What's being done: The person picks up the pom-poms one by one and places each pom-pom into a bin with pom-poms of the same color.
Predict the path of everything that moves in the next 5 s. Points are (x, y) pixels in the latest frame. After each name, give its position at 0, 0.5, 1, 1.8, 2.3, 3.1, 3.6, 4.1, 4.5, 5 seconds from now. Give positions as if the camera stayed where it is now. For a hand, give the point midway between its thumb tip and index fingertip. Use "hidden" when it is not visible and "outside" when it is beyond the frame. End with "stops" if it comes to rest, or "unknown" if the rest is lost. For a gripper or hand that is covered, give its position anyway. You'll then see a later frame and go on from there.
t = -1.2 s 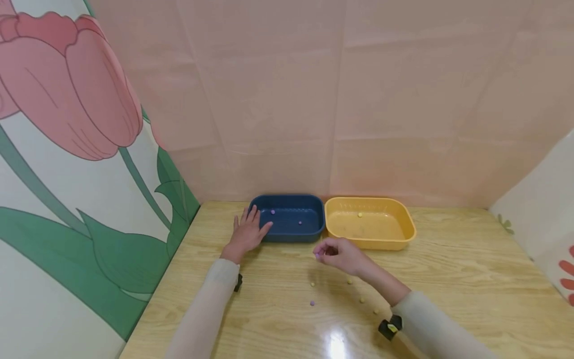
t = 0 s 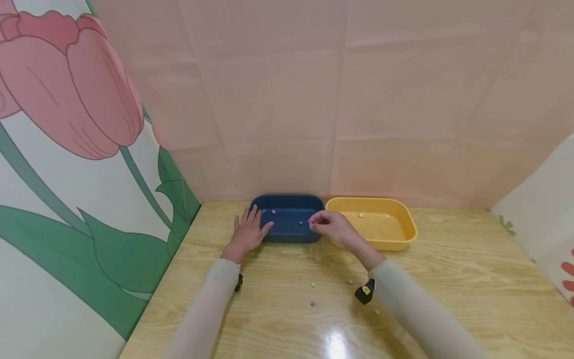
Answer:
purple pom-pom: (311, 226) (311, 219) (311, 215) (312, 210) hidden hidden hidden hidden hidden hidden
right hand: (321, 225) (321, 218) (321, 214) (322, 208) (322, 207) (320, 228) (322, 243) (324, 260) (325, 271) (322, 286)

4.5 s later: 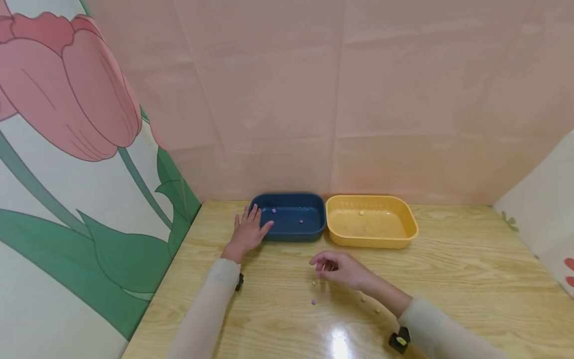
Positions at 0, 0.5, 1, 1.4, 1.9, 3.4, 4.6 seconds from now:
purple pom-pom: (313, 301) (313, 301) (313, 301) (313, 301) (314, 302) (311, 270) (309, 237)
right hand: (325, 270) (323, 285) (323, 298) (324, 302) (324, 305) (322, 271) (318, 237)

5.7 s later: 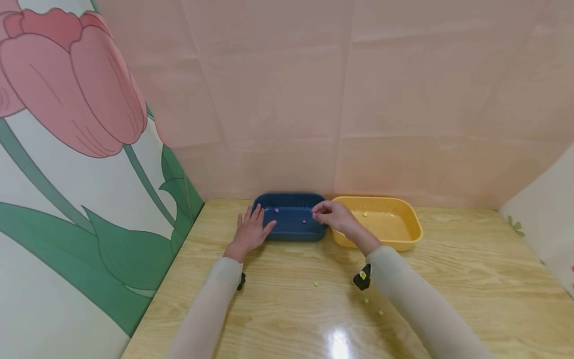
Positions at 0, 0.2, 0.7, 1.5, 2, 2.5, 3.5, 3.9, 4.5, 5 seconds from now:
right hand: (324, 215) (324, 212) (325, 207) (328, 204) (331, 199) (343, 198) (375, 201) (394, 208) (408, 215) (408, 217)

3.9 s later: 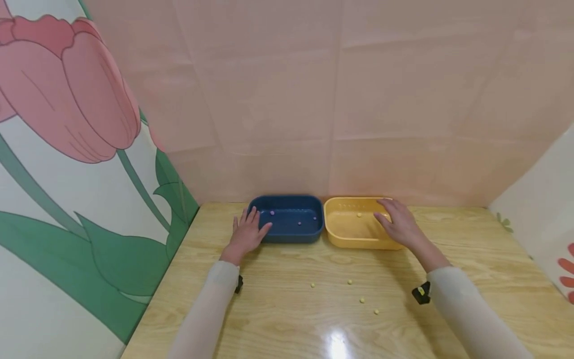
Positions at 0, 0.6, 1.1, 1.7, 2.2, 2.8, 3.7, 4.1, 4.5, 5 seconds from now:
right hand: (387, 208) (400, 214) stops

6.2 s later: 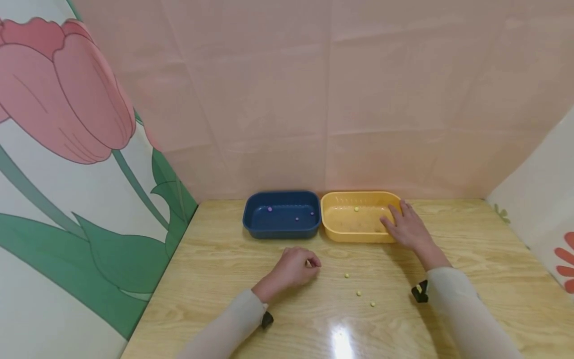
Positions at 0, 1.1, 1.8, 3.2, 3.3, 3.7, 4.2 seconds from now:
yellow pom-pom: (317, 268) (328, 240) (335, 224) (340, 223) stops
left hand: (331, 270) (341, 241) (349, 225) (350, 204) (350, 204) (351, 209) (354, 222)

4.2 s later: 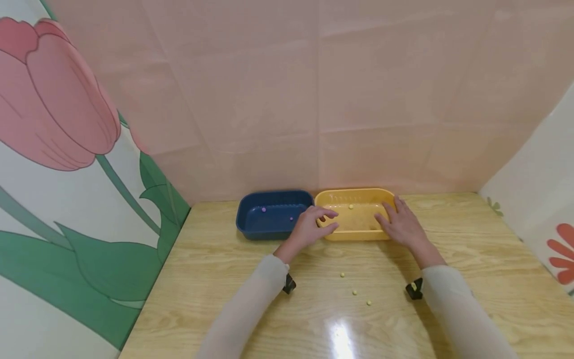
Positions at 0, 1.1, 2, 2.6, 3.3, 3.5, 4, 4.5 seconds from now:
yellow pom-pom: (342, 274) (342, 274) (342, 274) (342, 275) (343, 266) (343, 261) (342, 250) (341, 239)
left hand: (349, 221) (357, 262) (357, 276) (357, 279) (356, 268) (356, 262) (355, 252) (354, 240)

